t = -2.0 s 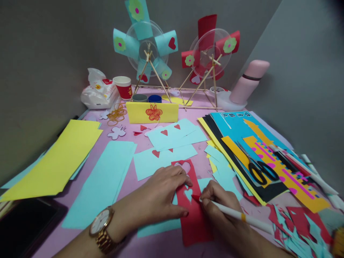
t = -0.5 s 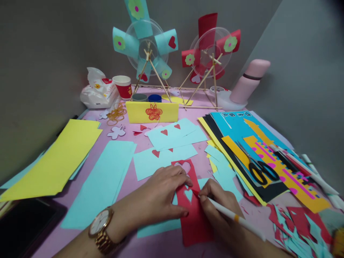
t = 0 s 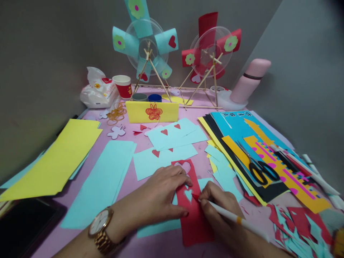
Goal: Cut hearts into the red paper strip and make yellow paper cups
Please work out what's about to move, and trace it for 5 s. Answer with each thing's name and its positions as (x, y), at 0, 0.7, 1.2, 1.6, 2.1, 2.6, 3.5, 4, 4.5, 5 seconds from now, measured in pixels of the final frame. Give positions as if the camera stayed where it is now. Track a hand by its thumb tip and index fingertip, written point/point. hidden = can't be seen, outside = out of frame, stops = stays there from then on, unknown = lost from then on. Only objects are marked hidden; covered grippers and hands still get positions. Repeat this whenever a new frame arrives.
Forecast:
white marker with red tip: (230, 216) (231, 219) (227, 217) (224, 217) (222, 217) (224, 218) (229, 218) (227, 217) stops
right hand: (203, 201)/(205, 209) (202, 208)/(205, 216) (201, 199)/(200, 210) (199, 198)/(199, 208) (198, 198)/(196, 209) (200, 202)/(198, 213) (203, 207)/(205, 217) (201, 199)/(202, 210) (204, 195)/(202, 208) (205, 195)/(203, 208)

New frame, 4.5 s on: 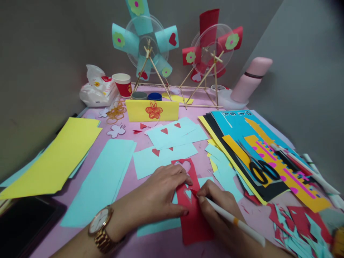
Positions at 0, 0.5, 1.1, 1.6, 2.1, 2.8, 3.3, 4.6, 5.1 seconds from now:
right hand: (204, 194)/(202, 207) (205, 194)/(203, 207) (203, 201)/(203, 211) (204, 206)/(204, 214) (203, 199)/(201, 211) (200, 199)/(199, 210) (202, 202)/(200, 213) (203, 196)/(201, 209) (204, 196)/(202, 208)

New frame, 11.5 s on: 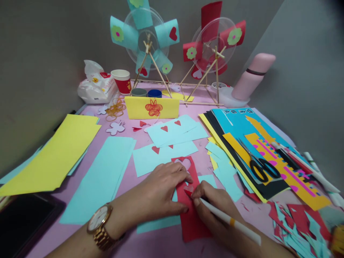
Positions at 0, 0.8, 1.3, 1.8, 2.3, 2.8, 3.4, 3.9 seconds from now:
white marker with red tip: (223, 216) (227, 213) (231, 213) (236, 212) (233, 213) stops
right hand: (198, 200)/(197, 208) (201, 196)/(201, 206) (203, 197)/(204, 207) (206, 194)/(208, 205) (205, 197)/(206, 210) (205, 200)/(204, 211) (205, 203)/(207, 215) (204, 200)/(205, 212)

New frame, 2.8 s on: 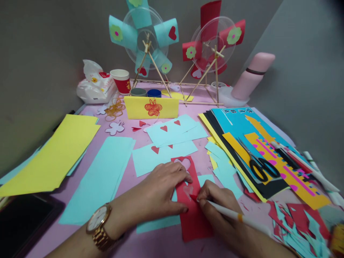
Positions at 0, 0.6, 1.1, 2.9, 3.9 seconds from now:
white marker with red tip: (231, 214) (232, 214) (231, 214) hidden (279, 227)
red paper strip with heart cutouts: (190, 198) (190, 198) (190, 198) (181, 183) (225, 161)
light blue paper strip with two red hearts: (176, 206) (176, 206) (176, 206) (176, 206) (174, 196)
left hand: (185, 210)/(192, 188) (185, 210)/(192, 188) (185, 209)/(193, 189) (183, 213)/(188, 190) (146, 212)/(148, 185)

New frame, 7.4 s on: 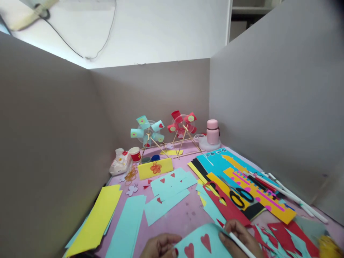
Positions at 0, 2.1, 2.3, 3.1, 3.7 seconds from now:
white marker with red tip: hidden hidden hidden (244, 257) outside
plain light blue paper strip: (128, 226) (128, 226) (128, 233) (128, 215) (178, 241)

